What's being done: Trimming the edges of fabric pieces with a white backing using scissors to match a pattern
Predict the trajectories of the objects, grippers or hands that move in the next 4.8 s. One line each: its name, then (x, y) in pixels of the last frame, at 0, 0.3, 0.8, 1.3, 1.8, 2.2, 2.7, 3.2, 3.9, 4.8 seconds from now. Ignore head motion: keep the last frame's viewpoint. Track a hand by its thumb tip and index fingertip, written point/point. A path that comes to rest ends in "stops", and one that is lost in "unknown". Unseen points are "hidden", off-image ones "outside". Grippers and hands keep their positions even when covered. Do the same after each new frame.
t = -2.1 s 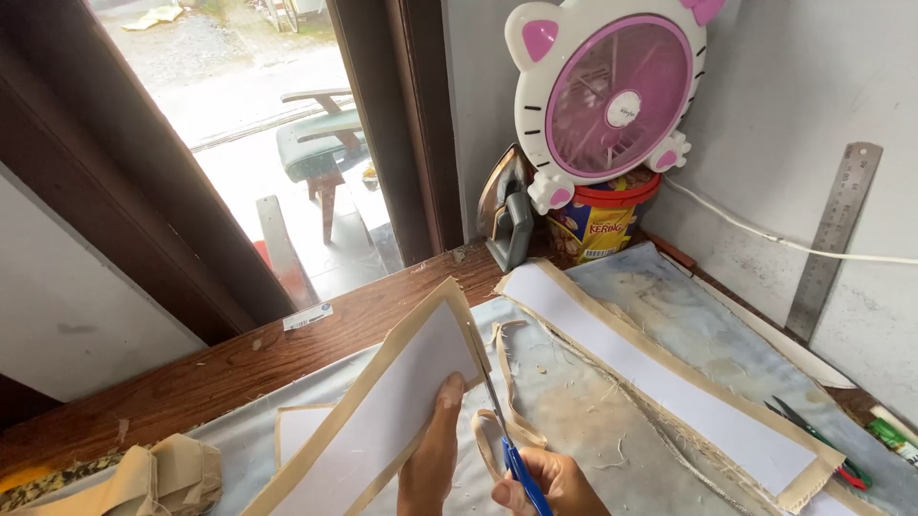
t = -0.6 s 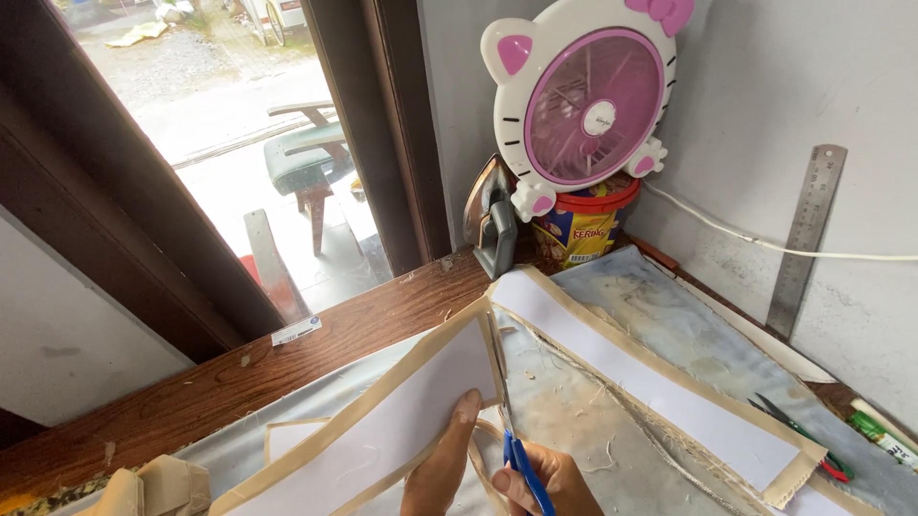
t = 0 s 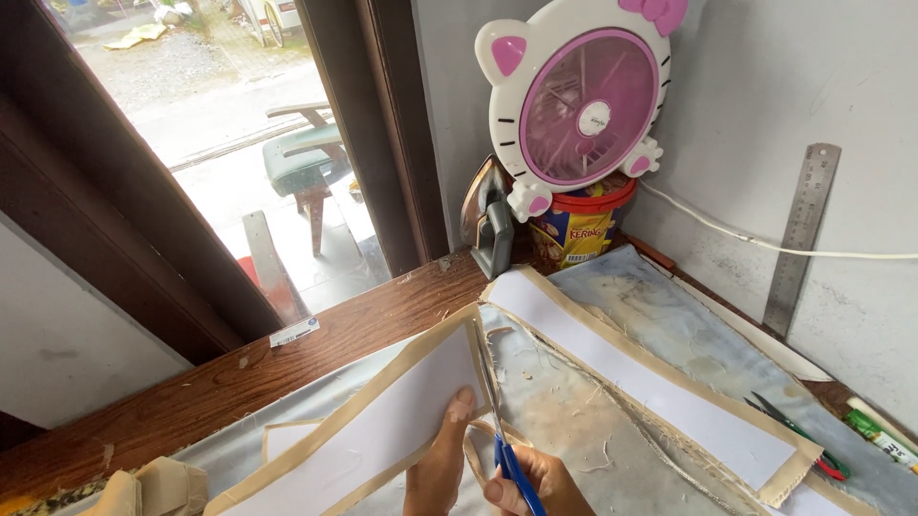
blue-handled scissors: (501, 431) (508, 429) (505, 430) (514, 425) (511, 430) (507, 433) (560, 387) (576, 390) (598, 358) (494, 440)
beige fabric piece with white backing: (366, 427) (375, 427) (370, 427) (373, 431) (371, 431) (362, 433) (387, 421) (421, 377) (494, 332) (388, 342)
left hand: (466, 393)/(440, 369) (483, 394)/(456, 372) (476, 395)/(448, 369) (485, 400)/(448, 379) (480, 399)/(443, 377) (463, 407)/(446, 379) (500, 456)/(511, 426) (471, 387)/(437, 342) (520, 408)/(523, 371) (418, 380)/(407, 361)
right hand: (479, 470)/(491, 480) (487, 459)/(497, 473) (483, 465)/(489, 474) (491, 454)/(507, 475) (486, 458)/(509, 480) (486, 467)/(506, 484) (544, 428)/(513, 421) (531, 447)/(538, 472) (559, 412)/(570, 437) (490, 490)/(503, 494)

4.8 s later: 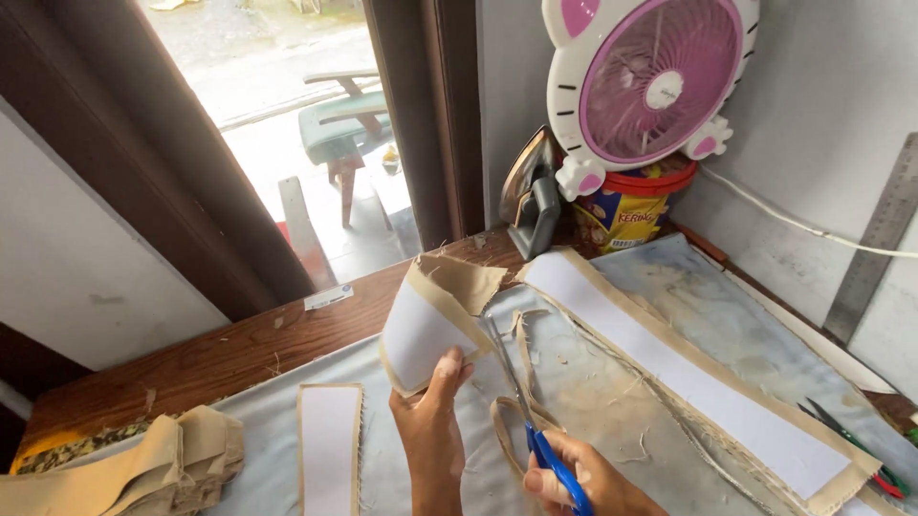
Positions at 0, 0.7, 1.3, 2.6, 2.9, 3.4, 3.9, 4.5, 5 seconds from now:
blue-handled scissors: (526, 420) (519, 432) (521, 428) (518, 433) (529, 422) (529, 426) (528, 429) (528, 432) (510, 453)
beige fabric piece with white backing: (427, 312) (424, 314) (426, 316) (421, 319) (442, 318) (438, 318) (436, 320) (432, 321) (372, 330)
left hand: (456, 353)/(444, 334) (447, 355)/(447, 331) (450, 355)/(451, 334) (445, 354)/(435, 330) (472, 356)/(472, 341) (466, 358)/(464, 338) (461, 361)/(460, 339) (461, 363)/(451, 337) (383, 360)/(393, 346)
right hand: (520, 468)/(532, 474) (517, 483)/(526, 482) (520, 480)/(540, 482) (510, 480)/(526, 484) (517, 461)/(531, 476) (511, 467)/(536, 480) (510, 471)/(539, 485) (505, 475)/(543, 491) (522, 515)/(552, 510)

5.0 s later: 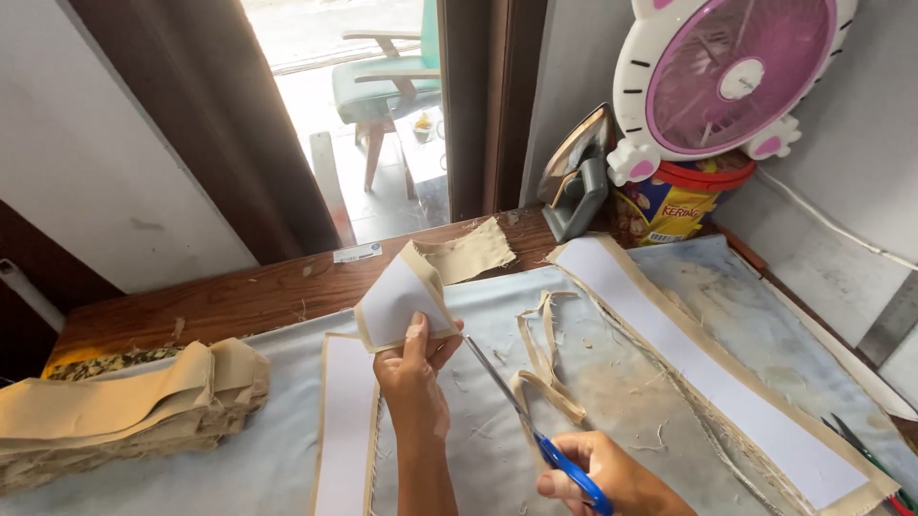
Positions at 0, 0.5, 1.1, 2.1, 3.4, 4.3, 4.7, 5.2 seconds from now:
blue-handled scissors: (529, 426) (536, 427) (539, 424) (616, 362) (552, 444) (565, 439) (553, 427) (554, 416)
beige fabric piece with white backing: (410, 287) (418, 285) (421, 284) (519, 318) (420, 312) (425, 313) (454, 308) (466, 301)
left hand: (419, 317)/(428, 306) (433, 317)/(444, 309) (433, 317)/(435, 301) (557, 371)/(529, 313) (413, 318)/(387, 287) (417, 316)/(399, 297) (453, 319)/(418, 282) (469, 320)/(441, 285)
right hand: (535, 485)/(565, 485) (540, 487)/(556, 488) (549, 483)/(575, 480) (586, 401)/(583, 423) (584, 510)/(591, 511) (593, 504)/(604, 503) (579, 487)/(567, 488) (561, 467)/(568, 473)

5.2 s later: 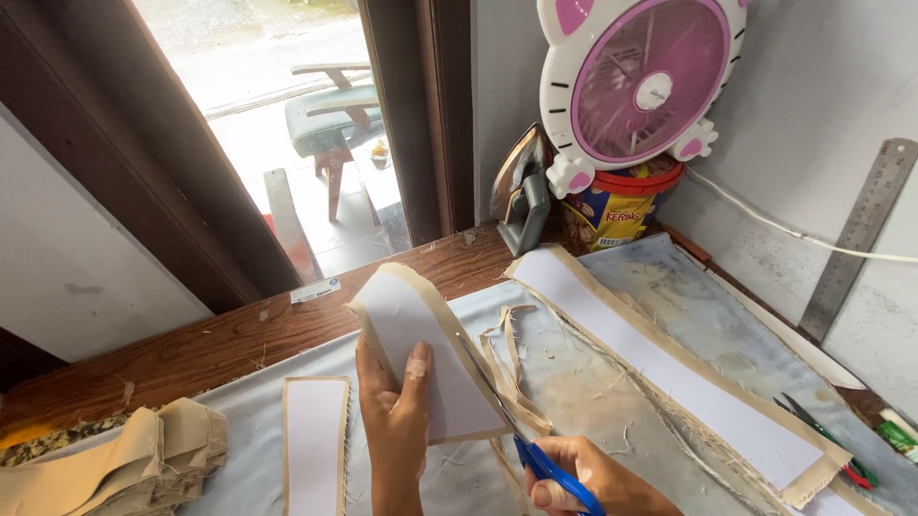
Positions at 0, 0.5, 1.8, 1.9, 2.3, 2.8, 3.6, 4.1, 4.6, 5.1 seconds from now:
beige fabric piece with white backing: (416, 330) (409, 330) (429, 324) (430, 323) (427, 331) (453, 340) (454, 341) (464, 349) stops
left hand: (418, 349)/(391, 316) (410, 347)/(375, 312) (444, 350)/(402, 306) (445, 350)/(403, 307) (441, 359)/(358, 305) (472, 366)/(443, 308) (468, 365)/(438, 309) (473, 373)/(449, 310) (467, 370)/(442, 310) (468, 369)/(441, 309)
right hand: (525, 485)/(535, 489) (512, 485)/(534, 492) (506, 472)/(515, 477) (507, 471)/(506, 474) (501, 476)/(513, 482) (514, 465)/(510, 475) (503, 465)/(493, 464) (514, 469)/(483, 439) (508, 466)/(485, 444) (504, 462)/(484, 449)

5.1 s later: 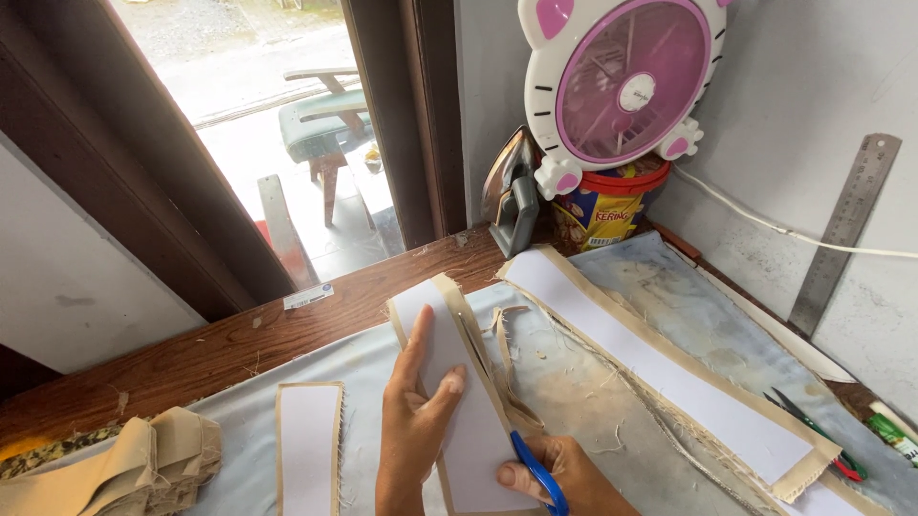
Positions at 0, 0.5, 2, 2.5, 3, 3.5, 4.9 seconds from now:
beige fabric piece with white backing: (449, 351) (440, 373) (452, 363) (451, 379) (467, 373) stops
left hand: (456, 371)/(429, 312) (420, 357)/(417, 330) (452, 376)/(424, 308) (440, 355)/(418, 321) (466, 386)/(448, 311) (465, 386)/(445, 311) (463, 382)/(440, 311)
right hand: (494, 462)/(475, 451) (489, 477)/(474, 467) (495, 471)/(476, 448) (492, 473)/(480, 471) (504, 473)/(474, 448) (499, 469)/(477, 454) (500, 459)/(474, 437)

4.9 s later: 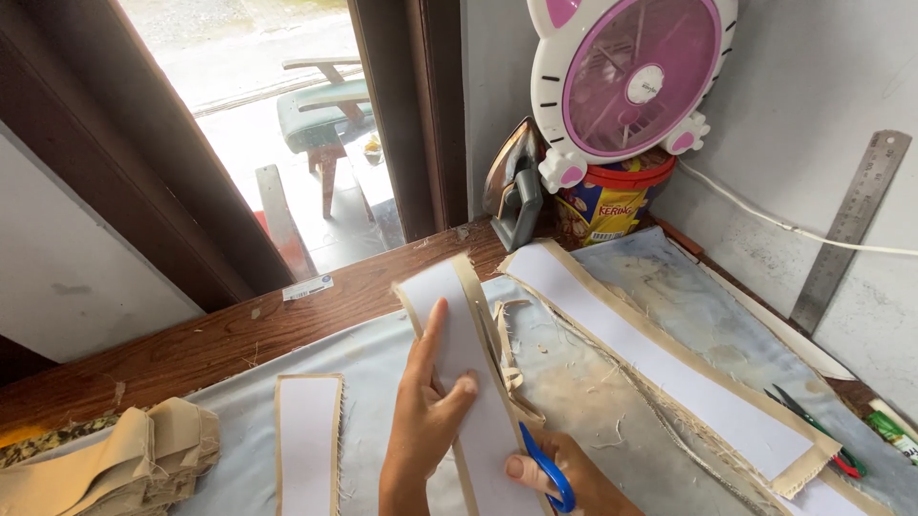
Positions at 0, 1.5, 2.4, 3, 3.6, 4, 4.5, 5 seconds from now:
beige fabric piece with white backing: (466, 365) (463, 383) (471, 373) (465, 393) (477, 393) (476, 392) (477, 391) (481, 402)
left hand: (466, 375)/(443, 303) (455, 366)/(438, 305) (469, 374)/(447, 304) (440, 357)/(437, 321) (464, 375)/(445, 305) (463, 375)/(444, 304) (463, 374)/(442, 305) (467, 379)/(457, 309)
right hand: (502, 452)/(476, 430) (497, 471)/(476, 455) (503, 451)/(483, 435) (495, 460)/(478, 445) (504, 455)/(485, 435) stops

